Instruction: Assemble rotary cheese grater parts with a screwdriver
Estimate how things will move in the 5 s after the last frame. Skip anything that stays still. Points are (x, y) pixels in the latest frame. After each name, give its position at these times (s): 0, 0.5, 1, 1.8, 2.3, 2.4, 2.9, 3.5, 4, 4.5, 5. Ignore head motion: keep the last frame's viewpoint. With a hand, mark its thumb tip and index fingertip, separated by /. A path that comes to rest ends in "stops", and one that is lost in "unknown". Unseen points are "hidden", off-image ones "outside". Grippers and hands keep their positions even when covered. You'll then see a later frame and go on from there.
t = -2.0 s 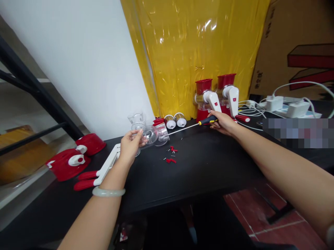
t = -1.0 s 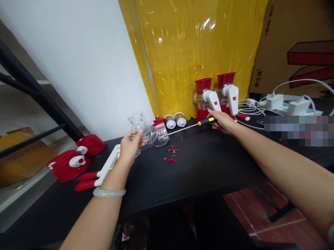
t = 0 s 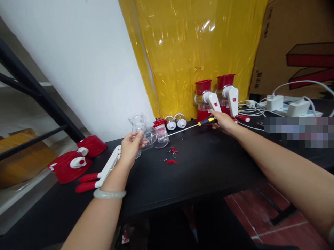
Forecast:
right hand: (209, 110)/(213, 117) (208, 112)/(210, 117) (209, 110)/(209, 118) (207, 115)/(210, 115) (207, 112)/(208, 119) (206, 115)/(210, 117) (206, 115)/(208, 118) (209, 117)/(210, 114) stops

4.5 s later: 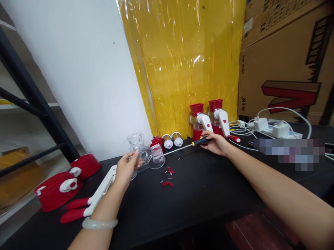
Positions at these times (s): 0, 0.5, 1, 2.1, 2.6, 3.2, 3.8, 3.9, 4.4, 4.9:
clear plastic grater housing: (149, 158) (149, 158) (149, 158) (149, 158) (149, 158) (149, 157) (150, 157) (150, 158) (158, 157) (153, 152)
left hand: (141, 151)/(138, 154) (141, 151)/(138, 154) (140, 152)/(138, 154) (140, 152)/(138, 154) (141, 152)/(138, 154) (141, 152)/(139, 154) (142, 151)/(139, 151) (143, 151)/(139, 150) (157, 150)/(154, 142) (147, 141)/(143, 141)

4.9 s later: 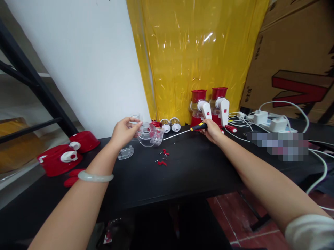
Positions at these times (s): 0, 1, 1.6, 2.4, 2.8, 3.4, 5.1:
black and yellow screwdriver: (191, 129) (196, 123) (193, 124) (191, 122) (193, 122) (187, 103) (185, 107)
clear plastic grater housing: (149, 134) (151, 138) (153, 140) (153, 140) (155, 139) (154, 134) (154, 139)
left hand: (144, 123)/(140, 122) (139, 131)/(139, 135) (142, 133)/(141, 136) (158, 137)/(152, 127) (168, 138)/(168, 127) (167, 128)/(161, 121) (163, 131)/(160, 127)
right hand: (203, 121)/(204, 122) (210, 116)/(211, 117) (208, 114)/(210, 116) (208, 113)/(209, 112) (210, 115)/(210, 114) (201, 87)/(201, 85) (193, 91)/(194, 91)

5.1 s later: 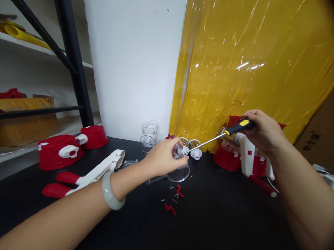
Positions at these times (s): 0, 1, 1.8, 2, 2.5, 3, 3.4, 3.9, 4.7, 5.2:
left hand: (187, 159)/(182, 151) (188, 159)/(183, 151) (188, 158)/(183, 150) (187, 158)/(183, 150) (186, 155)/(181, 148) (186, 155)/(181, 149) (186, 154)/(181, 148) (185, 155)/(181, 149) (189, 158)/(182, 149) (191, 165)/(182, 149)
right hand: (244, 118)/(245, 118) (246, 122)/(246, 117) (244, 110)/(238, 123) (246, 124)/(246, 117) (246, 123)/(243, 120) (248, 124)/(246, 118) (238, 120)/(242, 121) (243, 111)/(237, 127) (244, 123)/(243, 120) (247, 122)/(246, 119)

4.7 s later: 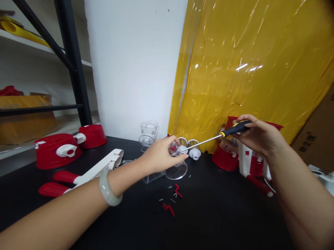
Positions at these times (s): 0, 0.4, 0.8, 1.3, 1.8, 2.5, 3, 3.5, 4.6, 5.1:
left hand: (187, 158)/(180, 149) (189, 165)/(181, 149) (189, 164)/(181, 148) (188, 163)/(180, 148) stops
right hand: (242, 123)/(241, 121) (245, 122)/(244, 120) (237, 120)/(240, 121) (240, 120)/(242, 118) (244, 116)/(239, 120) (238, 117)/(237, 125) (247, 112)/(234, 124) (248, 113)/(237, 123) (243, 117)/(239, 123) (242, 116)/(236, 123)

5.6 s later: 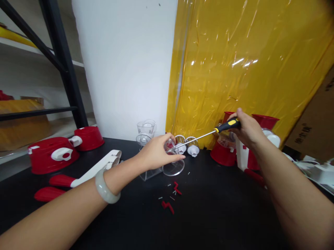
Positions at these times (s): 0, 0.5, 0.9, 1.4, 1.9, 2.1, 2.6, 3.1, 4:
black and yellow screwdriver: (214, 131) (214, 131) (214, 130) (213, 130) (214, 132) (214, 130) (214, 129) (214, 130) (222, 155)
left hand: (184, 158)/(176, 144) (184, 158)/(176, 144) (184, 158)/(176, 144) (184, 158)/(176, 144) (184, 158)/(176, 144) (184, 158)/(175, 144) (184, 158)/(176, 144) (184, 158)/(176, 144) (182, 169)/(179, 150)
right hand: (234, 111)/(232, 119) (231, 114)/(233, 118) (231, 113)/(232, 117) (227, 114)/(230, 117) (229, 111)/(227, 122) (236, 119)/(234, 113) (234, 116)/(232, 113) (239, 112)/(226, 112) (251, 150)/(253, 151)

